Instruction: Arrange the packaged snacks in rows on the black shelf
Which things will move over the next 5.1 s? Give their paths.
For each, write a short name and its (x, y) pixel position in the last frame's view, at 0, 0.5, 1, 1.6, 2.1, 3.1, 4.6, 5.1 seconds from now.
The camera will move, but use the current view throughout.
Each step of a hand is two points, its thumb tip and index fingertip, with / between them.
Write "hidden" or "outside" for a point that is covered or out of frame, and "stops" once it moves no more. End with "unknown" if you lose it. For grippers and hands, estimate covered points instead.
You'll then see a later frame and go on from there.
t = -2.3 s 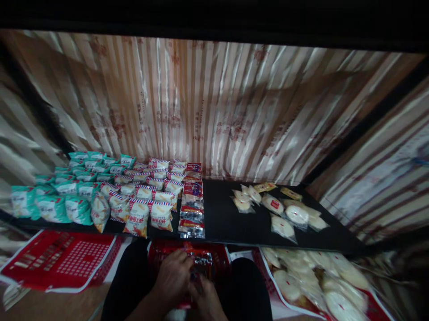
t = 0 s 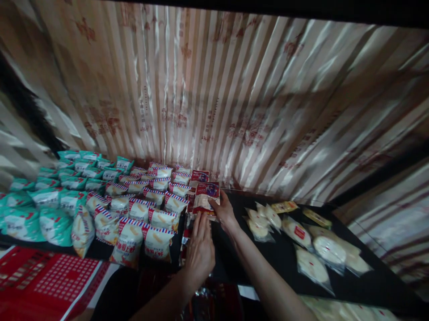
red and silver foil snack packet: (205, 200) (200, 191) (198, 187) (196, 185) (196, 184) (199, 189) stops
left hand: (206, 241)/(209, 219) (204, 220)/(204, 202) (205, 214)/(202, 198) (205, 210)/(202, 196) (206, 209)/(203, 196) outside unknown
right hand: (209, 197)/(216, 188) (205, 190)/(206, 184) (202, 184)/(203, 180) (202, 183)/(203, 182) (203, 183)/(204, 182) (233, 293)/(228, 284) (185, 301)/(181, 291) (185, 295)/(180, 297)

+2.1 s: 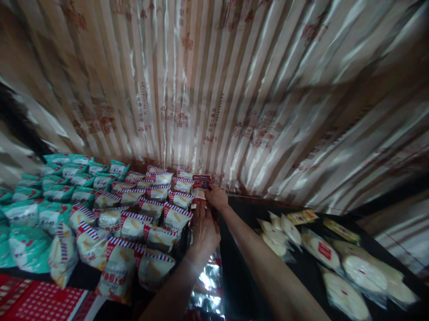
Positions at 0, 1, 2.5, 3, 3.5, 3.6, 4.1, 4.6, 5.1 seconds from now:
red and silver foil snack packet: hidden hidden hidden hidden outside outside outside outside (233, 314)
left hand: (212, 223)/(208, 206) outside unknown
right hand: (207, 190)/(208, 188) outside outside/(183, 318) outside outside outside outside outside outside

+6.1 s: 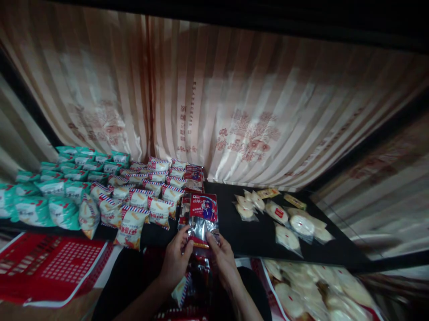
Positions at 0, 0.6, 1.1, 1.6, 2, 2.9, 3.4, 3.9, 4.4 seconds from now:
red and silver foil snack packet: (202, 219) (198, 207) (196, 192) (193, 190) (192, 190) (190, 190) (191, 190) stops
left hand: (190, 241)/(190, 227) (187, 223)/(187, 212) (192, 222)/(195, 207) (192, 220)/(192, 206) stops
right hand: (209, 233)/(203, 231) (204, 210)/(205, 205) (202, 194)/(206, 187) (200, 196)/(199, 193) (197, 195)/(196, 191) (188, 185)/(188, 179) (187, 183)/(187, 178) (187, 183)/(187, 178) (191, 181)/(188, 177)

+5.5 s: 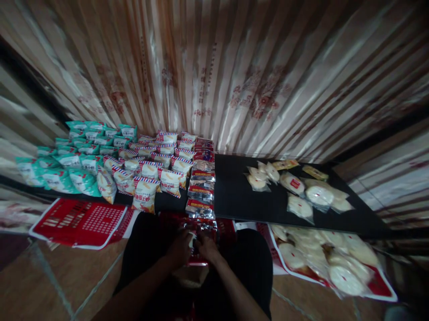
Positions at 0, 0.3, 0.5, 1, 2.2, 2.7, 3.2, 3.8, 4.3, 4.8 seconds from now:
white snack bag with striped edge: (192, 241) (188, 239) (188, 239) (192, 248) (173, 228) (166, 207) (164, 191) (166, 190) stops
white snack bag with striped edge: (145, 194) (145, 194) (145, 194) (145, 194) (145, 194) (145, 194) (149, 192) (150, 187) stops
left hand: (188, 250)/(193, 236) (188, 255)/(188, 233) (187, 253)/(188, 231) (189, 244)/(194, 230) (174, 225)/(170, 220) (146, 215)/(145, 206) (146, 204)/(133, 191) (147, 198)/(136, 188) (148, 196)/(135, 185) (149, 194)/(136, 184)

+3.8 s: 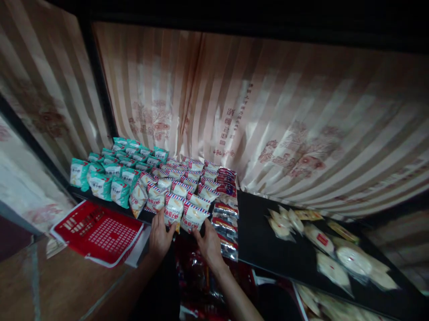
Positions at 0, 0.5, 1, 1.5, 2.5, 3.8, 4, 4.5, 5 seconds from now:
left hand: (174, 221)/(164, 208) (174, 219)/(165, 205) (176, 218)/(166, 205) (177, 218)/(169, 205) (192, 230)/(180, 212) (194, 227)/(187, 211) (194, 227)/(188, 211) (189, 226)/(183, 211) (175, 225)/(169, 212)
right hand: (196, 228)/(199, 218) (194, 224)/(200, 220) (195, 221)/(199, 220) (195, 220)/(200, 219) (197, 220)/(199, 217) (224, 197)/(224, 190) (223, 197)/(223, 190) (223, 196)/(222, 190) (199, 223)/(205, 213)

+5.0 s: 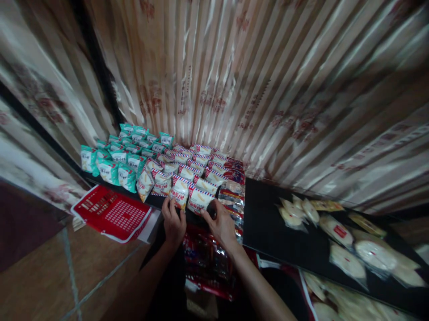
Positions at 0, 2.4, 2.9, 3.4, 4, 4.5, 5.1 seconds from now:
red and silver foil snack packet: hidden hidden hidden hidden (227, 297) (277, 314) (262, 277)
right hand: (204, 209)/(211, 200) (209, 259)/(206, 249) (209, 249)/(205, 253) (217, 255)/(211, 254) (244, 293)/(242, 272) (302, 317)/(314, 298) (288, 294)/(279, 272)

